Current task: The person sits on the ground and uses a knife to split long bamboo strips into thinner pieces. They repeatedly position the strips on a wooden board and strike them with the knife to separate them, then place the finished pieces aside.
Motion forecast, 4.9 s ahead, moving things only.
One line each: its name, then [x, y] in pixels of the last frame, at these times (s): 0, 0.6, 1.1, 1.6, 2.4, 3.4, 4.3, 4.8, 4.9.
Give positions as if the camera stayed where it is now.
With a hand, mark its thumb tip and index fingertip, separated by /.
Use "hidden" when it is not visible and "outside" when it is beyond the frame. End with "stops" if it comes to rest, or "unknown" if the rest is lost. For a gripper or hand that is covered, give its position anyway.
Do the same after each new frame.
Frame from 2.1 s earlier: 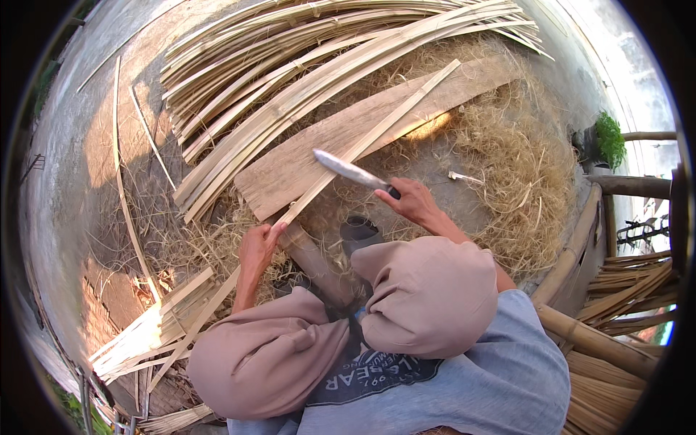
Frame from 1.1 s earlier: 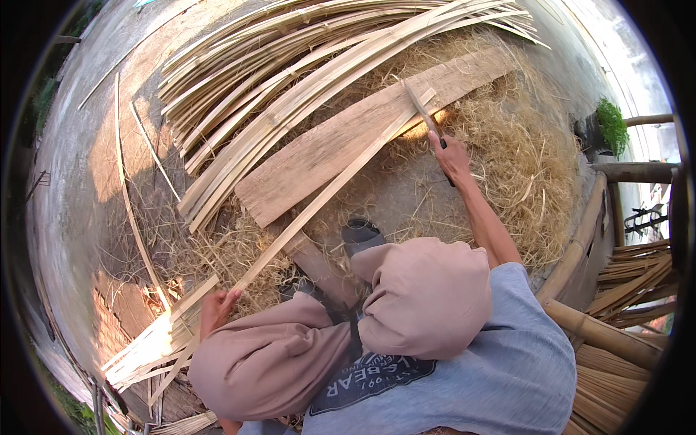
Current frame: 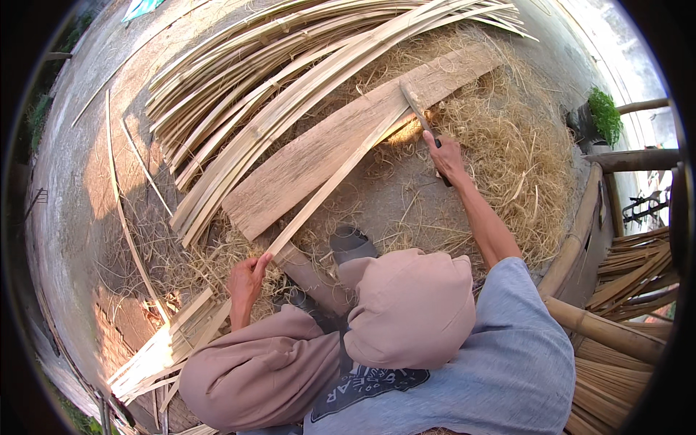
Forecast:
knife with black handle: [425, 125] [420, 137] [431, 130] [424, 129] [374, 151] [444, 108] [362, 156] [387, 138] [408, 127]
long bamboo strip: [268, 256] [264, 260] [263, 260] [264, 262] [277, 241] [271, 247] [268, 254] stops
left hand: [267, 256]/[261, 277] [264, 262]/[254, 276] [265, 261]/[254, 277] [265, 263]/[255, 260] [283, 240]/[281, 232] [273, 247]/[268, 245] [273, 253]/[265, 264] [271, 255]/[268, 269] [271, 255]/[267, 270]
right hand: [422, 139]/[437, 154] [414, 154]/[430, 169] [424, 144]/[436, 162] [417, 144]/[431, 159] [387, 170]/[404, 179] [445, 113]/[446, 138] [387, 158]/[408, 169] [396, 155]/[413, 170] [404, 142]/[419, 162]

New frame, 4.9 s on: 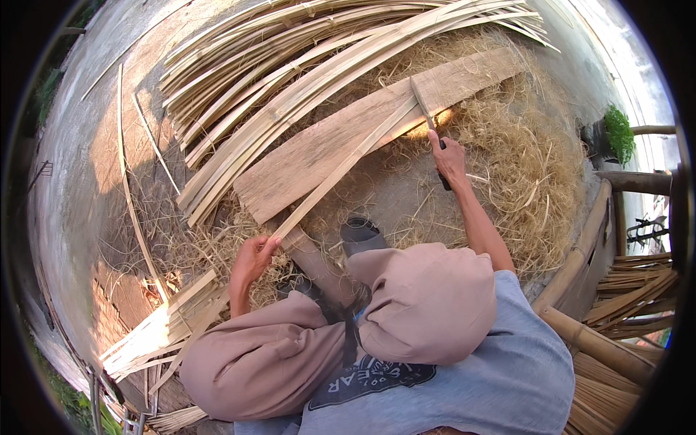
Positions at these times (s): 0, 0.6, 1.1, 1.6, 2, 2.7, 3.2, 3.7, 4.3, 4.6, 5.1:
long bamboo strip: [273, 240] [254, 241] [232, 234] [230, 246] [187, 294] [187, 326] [188, 313] [188, 309] [186, 314] [192, 313] [171, 324]
left hand: [279, 239]/[274, 254] [264, 237]/[262, 252] [247, 234]/[238, 218] [191, 225]/[210, 221] [242, 262]/[239, 234] [241, 282]/[247, 273] [238, 273]/[246, 270] [210, 280]/[216, 277] [202, 286]/[213, 284] [249, 266]/[272, 273] [214, 283]/[230, 282]
right hand: [425, 137]/[437, 158] [429, 124]/[443, 131] [317, 164]/[344, 164] [317, 172]/[341, 167] [304, 183]/[321, 191] [276, 251]/[283, 253] [273, 243]/[279, 241] [277, 241]/[288, 241] [271, 245]/[283, 249] [271, 236]/[284, 248] [295, 203]/[300, 209]

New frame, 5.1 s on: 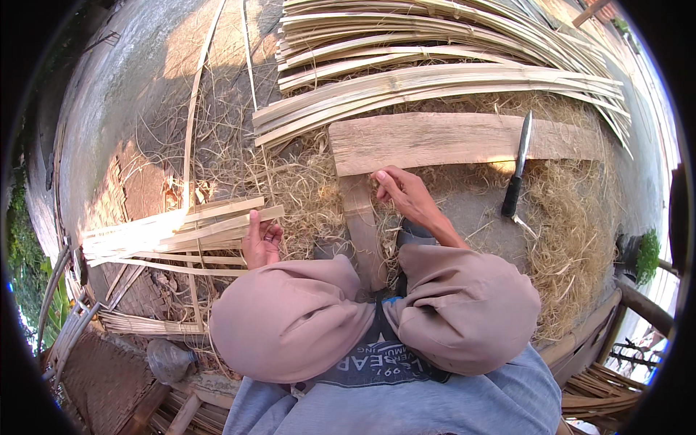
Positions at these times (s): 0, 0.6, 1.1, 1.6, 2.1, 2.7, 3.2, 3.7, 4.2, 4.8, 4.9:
knife with black handle: [519, 166] [514, 160] [514, 161] [511, 166] [514, 154] [453, 171] [464, 168] [472, 172] [453, 172] [459, 165] [498, 159]
long bamboo strip: hidden [438, 72] [457, 67] [501, 84] [494, 149] [509, 146] [509, 144] [506, 148] [494, 147] [466, 151] [453, 156]
left hand: [255, 214]/[269, 220] [299, 109]/[295, 101] [301, 92]/[285, 90] [319, 126]/[307, 127] [350, 201]/[337, 200] [379, 185]/[358, 192] [386, 182]/[363, 193] [382, 185]/[361, 197] [364, 188]/[346, 199] [284, 215]/[274, 228] [273, 221]/[264, 234]
right hand: [380, 175]/[376, 182] [501, 184]/[511, 188] [501, 186]/[510, 189] [501, 189]/[506, 196] [508, 180]/[519, 182] [445, 204]/[455, 209] [449, 200]/[458, 208] [471, 196]/[475, 208] [479, 188]/[482, 202] [485, 178]/[489, 193] [498, 180]/[500, 195]

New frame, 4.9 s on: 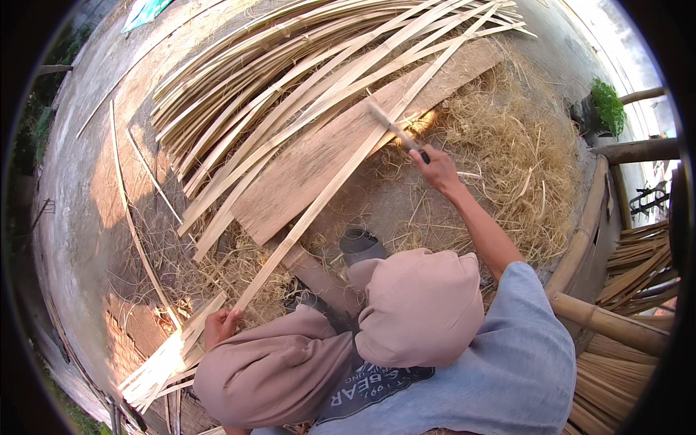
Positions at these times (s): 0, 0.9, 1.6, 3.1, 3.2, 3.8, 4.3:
knife with black handle: [399, 133] [369, 156] [392, 131] [429, 121] [424, 120] [442, 103] [413, 125]
long bamboo strip: [358, 158] [360, 146] [365, 137] [382, 136] [383, 135] [370, 140] [372, 147]
left hand: [241, 304]/[241, 317] [249, 288]/[248, 311] [278, 256]/[272, 268] [272, 268]/[269, 257] [273, 268]/[269, 256] [288, 244]/[272, 223] [274, 262]/[272, 278]
right hand: [409, 152]/[423, 162] [398, 168]/[412, 170] [400, 156]/[417, 163] [415, 153]/[428, 164] [423, 141]/[436, 154] [442, 119]/[453, 136] [412, 136]/[423, 153]

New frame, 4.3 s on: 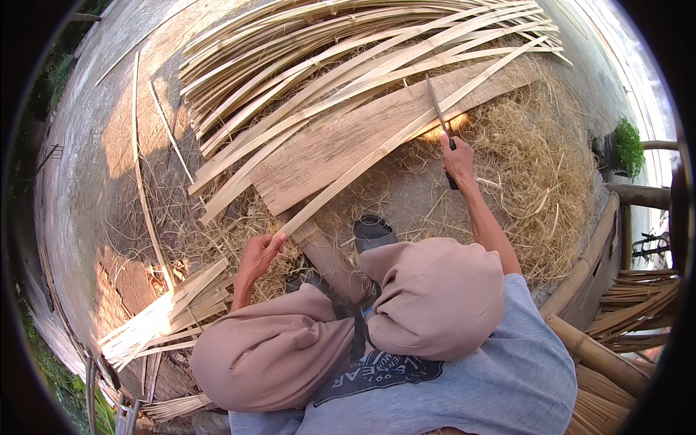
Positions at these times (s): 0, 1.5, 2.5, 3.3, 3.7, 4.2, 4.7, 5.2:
knife with black handle: [443, 124] [426, 139] [504, 118] [371, 183] [306, 257] [315, 232] [373, 155] [366, 168]
long bamboo strip: [400, 137] [417, 123] [419, 115] [420, 107] [419, 104] [418, 97] [411, 102] [412, 105]
left hand: [283, 236]/[278, 252] [310, 221]/[300, 208] [310, 210]/[301, 195] [413, 118]/[402, 113] [418, 113]/[410, 108] [421, 108]/[415, 111] [406, 110]/[405, 114] [413, 114]/[401, 112]
right hand: [440, 134]/[448, 153] [428, 156]/[437, 171] [498, 124]/[498, 144] [375, 206]/[373, 211] [336, 258]/[331, 240] [339, 247]/[338, 239] [370, 192]/[372, 191] [365, 211]/[366, 211]

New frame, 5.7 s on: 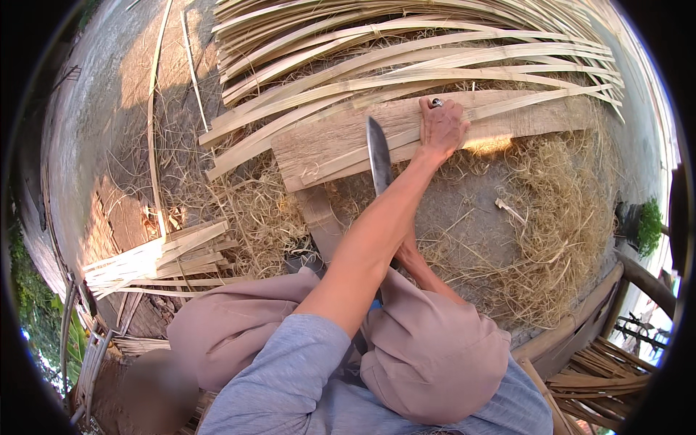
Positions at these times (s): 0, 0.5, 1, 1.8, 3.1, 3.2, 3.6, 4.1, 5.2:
knife with black handle: [383, 179] [322, 247] [384, 180] [327, 226] [466, 215] [500, 225] [508, 234] [518, 225] [365, 200]
long bamboo strip: [472, 114] [474, 110] [476, 113] [472, 104] [476, 118] [476, 118] [508, 118] [493, 136] [467, 117]
left hand: [468, 125]/[458, 119] [472, 121]/[459, 113] [473, 122]/[469, 112] [471, 108]/[463, 119] [449, 89]/[441, 79] [401, 103]/[381, 99] [366, 165]/[341, 155] [334, 196]/[318, 203] [334, 196]/[330, 183]
right hand: [361, 230]/[368, 211] [355, 232]/[358, 227] [366, 217]/[370, 206] [354, 233]/[353, 226] [459, 231]/[458, 230] [491, 231]/[490, 228] [495, 239]/[493, 240] [502, 241]/[505, 228] [387, 217]/[404, 218]

